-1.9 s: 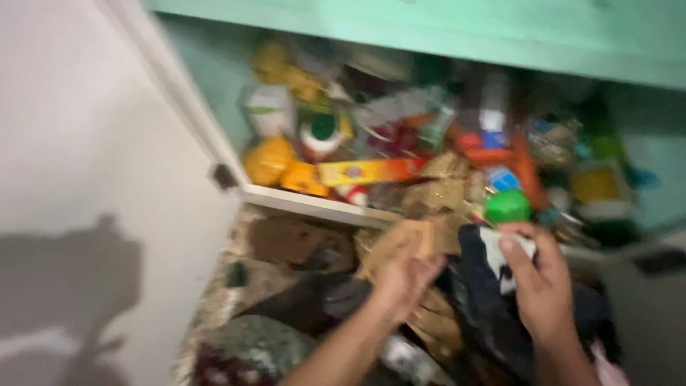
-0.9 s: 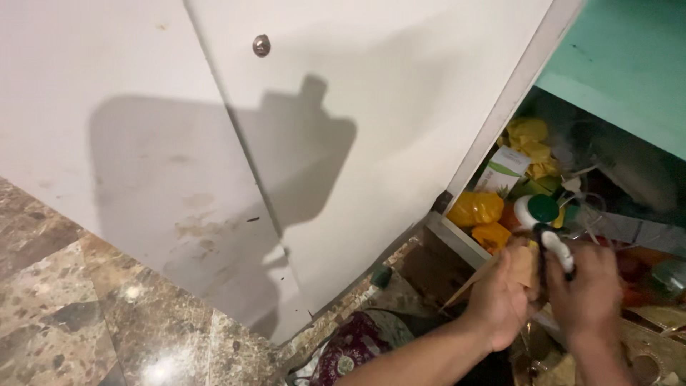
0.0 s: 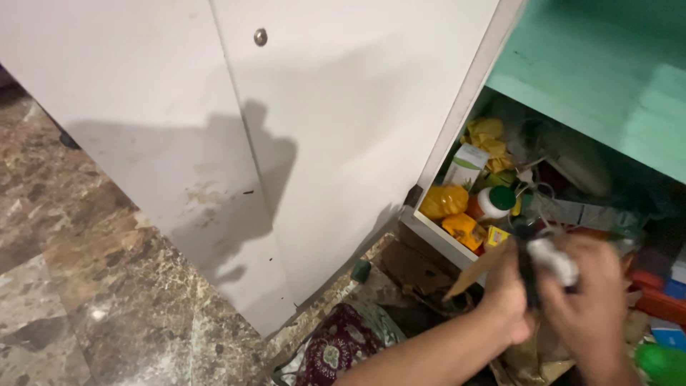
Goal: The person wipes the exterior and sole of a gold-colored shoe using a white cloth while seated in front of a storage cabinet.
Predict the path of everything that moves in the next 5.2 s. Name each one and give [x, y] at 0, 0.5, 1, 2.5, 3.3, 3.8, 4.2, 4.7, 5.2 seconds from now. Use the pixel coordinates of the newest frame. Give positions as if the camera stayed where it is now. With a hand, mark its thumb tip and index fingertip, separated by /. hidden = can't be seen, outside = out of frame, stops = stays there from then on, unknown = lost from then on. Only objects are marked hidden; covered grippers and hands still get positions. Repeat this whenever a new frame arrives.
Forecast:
white and navy cloth: [542, 264] [563, 283] [588, 330] [585, 363] [572, 363] outside [599, 359] [595, 359] [610, 363]
tan shoe insole: [482, 268] [498, 278] [501, 306] [517, 333] [524, 344] [565, 368] [566, 348] [573, 339] [576, 331]
left hand: [507, 238]/[539, 240] [523, 249]/[566, 260] [532, 295]/[560, 304] [550, 341]/[567, 341] [541, 341]/[558, 350] [557, 345]/[584, 357] [548, 316]/[584, 332] [559, 317]/[595, 331] [553, 302]/[588, 312]
right hand: [555, 264]/[567, 250] [568, 294]/[581, 270] [594, 341]/[607, 318] [580, 384]/[593, 365] outside/[589, 373] outside [583, 375]/[597, 365] [574, 377]/[572, 353] [597, 385]/[587, 354]

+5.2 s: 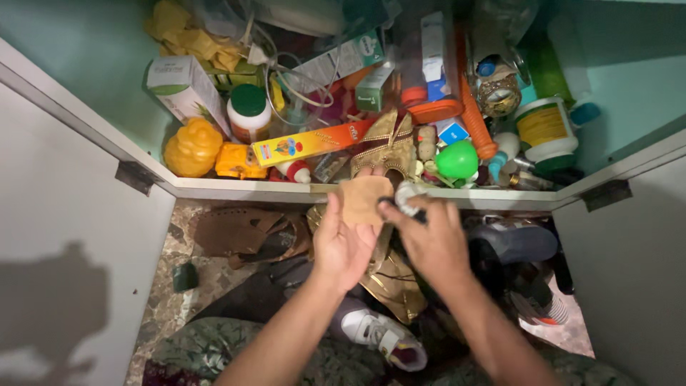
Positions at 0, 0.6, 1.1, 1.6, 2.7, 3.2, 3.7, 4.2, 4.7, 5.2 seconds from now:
white and navy cloth: [405, 202] [429, 195] [426, 201] [386, 219] [446, 222] [440, 233] [425, 236] [495, 204] [503, 205] [451, 192]
tan shoe insole: [364, 202] [370, 230] [374, 230] [353, 220] [314, 190] [380, 215] [385, 217] [445, 198] [461, 202] [462, 205]
left hand: [330, 194]/[368, 170] [393, 238]/[388, 260] [394, 244]/[403, 245] [373, 232]/[387, 218] [312, 187]/[310, 162] [407, 253]/[411, 241] [409, 265]/[406, 245] [448, 296]/[466, 280] [483, 384]/[495, 367] [384, 230]/[334, 183]
right hand: [406, 226]/[385, 209] [422, 215]/[405, 193] [425, 223]/[409, 199] [388, 236]/[383, 216] [431, 224]/[442, 213] [421, 230]/[410, 221] [407, 245]/[402, 240] [470, 203]/[472, 202] [483, 213]/[494, 207] [449, 187]/[462, 176]

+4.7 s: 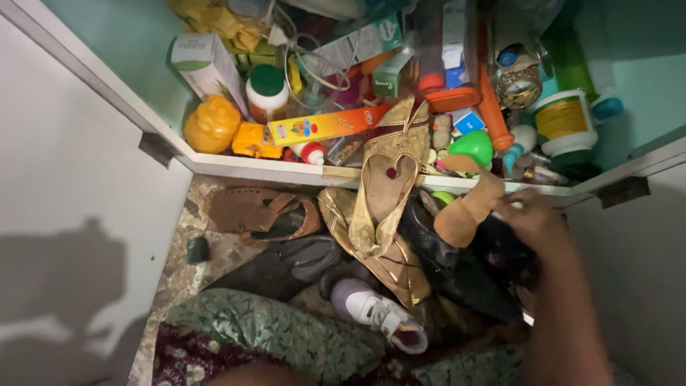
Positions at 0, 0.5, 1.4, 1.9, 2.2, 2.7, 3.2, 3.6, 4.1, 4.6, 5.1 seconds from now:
gold pointed shoe with maroon trim: [390, 175] [390, 175] [380, 179] [386, 180] [387, 183] [387, 181] [380, 179] [379, 185] [382, 185] [385, 186] [384, 180]
white and navy cloth: [514, 206] [464, 188] [410, 191] [377, 217] [397, 194] [366, 234] [387, 193] [408, 212] [403, 208] [387, 231] [369, 214]
left hand: [489, 374]/[501, 359] [395, 223]/[347, 174] [384, 232]/[346, 184] [380, 235]/[349, 185] [386, 234]/[352, 183] [384, 226]/[350, 180] [381, 230]/[349, 184] [384, 232]/[347, 184] [382, 237]/[347, 187] [380, 239]/[347, 189] [377, 236]/[363, 203]
right hand: [493, 213]/[505, 208] [462, 184]/[475, 173] [404, 202]/[406, 185] [381, 230]/[375, 219] [404, 212]/[398, 191] [375, 239]/[378, 232] [386, 212]/[391, 184] [410, 226]/[408, 202] [407, 223]/[404, 195] [390, 244]/[383, 219] [375, 232]/[365, 201]

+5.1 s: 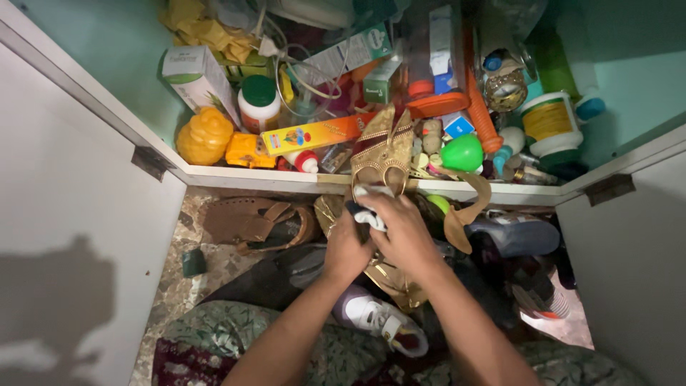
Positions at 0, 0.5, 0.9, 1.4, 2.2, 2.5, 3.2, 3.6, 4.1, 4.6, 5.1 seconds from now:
gold pointed shoe with maroon trim: [381, 177] [378, 171] [378, 167] [378, 159] [381, 182] stops
white and navy cloth: [367, 211] [371, 200] [366, 197] [371, 184] [436, 189] [385, 195] [401, 196] [424, 210] [407, 199] [409, 209] [401, 187]
left hand: [376, 233]/[361, 201] [381, 235]/[345, 187] stops
right hand: [374, 229]/[363, 198] [382, 215]/[368, 187] [368, 213]/[359, 189] [374, 195]/[360, 171] [435, 202]/[442, 184] [385, 216]/[379, 192] [411, 217]/[401, 197] [431, 232]/[412, 221] [414, 222]/[399, 210] [410, 229]/[400, 215] [399, 208]/[392, 181]

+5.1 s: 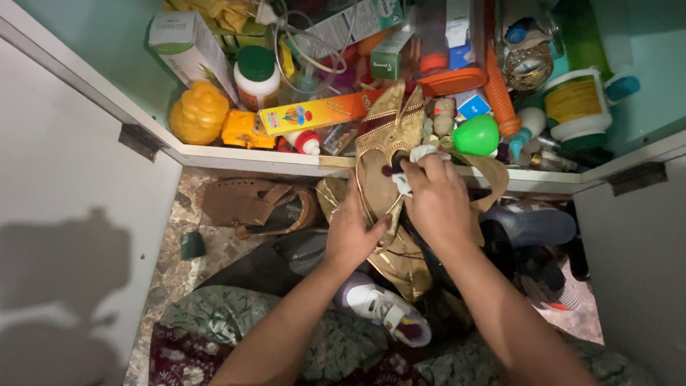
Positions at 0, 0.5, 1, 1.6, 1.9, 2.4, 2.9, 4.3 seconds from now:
gold pointed shoe with maroon trim: [386, 165] [384, 164] [389, 166] [386, 164] [386, 164] [387, 165] [385, 160] [390, 140]
white and navy cloth: [411, 169] [389, 199] [434, 174] [431, 173] [397, 188] [406, 181] [399, 174] [409, 167]
left hand: [387, 220]/[349, 170] [382, 219]/[345, 167] [388, 222]/[349, 170] [387, 218]/[345, 168] [389, 221]/[348, 168] [388, 222]/[348, 169] [384, 220]/[346, 167] [370, 150]/[373, 151]
right hand: [407, 192]/[401, 163] [396, 213]/[385, 199] [432, 196]/[421, 168] [435, 194]/[421, 175] [395, 210]/[388, 201] [406, 206]/[394, 190] [384, 210]/[380, 183] [393, 208]/[393, 185]

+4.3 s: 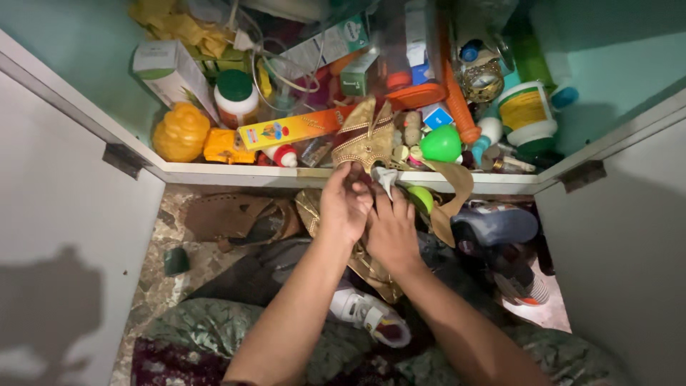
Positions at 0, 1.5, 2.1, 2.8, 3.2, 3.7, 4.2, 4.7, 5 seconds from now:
gold pointed shoe with maroon trim: [364, 155] [379, 174] [412, 172] [386, 189] [396, 201] [369, 220] [376, 216] [339, 213] [357, 227]
white and navy cloth: [384, 180] hidden [421, 194] [401, 228] [428, 235] [394, 260] [400, 253] [379, 222] [429, 191]
left hand: [346, 166]/[349, 167] [364, 177]/[376, 187] [376, 192]/[391, 186] [403, 212]/[408, 136] [355, 176]/[379, 124] [294, 171]/[343, 148] [352, 216]/[351, 149] [287, 173]/[304, 163] [280, 186]/[302, 176]
right hand: [370, 219]/[370, 198] [387, 214]/[386, 201] [431, 172]/[421, 158] [401, 193]/[401, 160] [432, 199]/[429, 144] [396, 213]/[382, 173] [398, 208]/[389, 173] [374, 227]/[388, 172] [428, 189]/[455, 165]

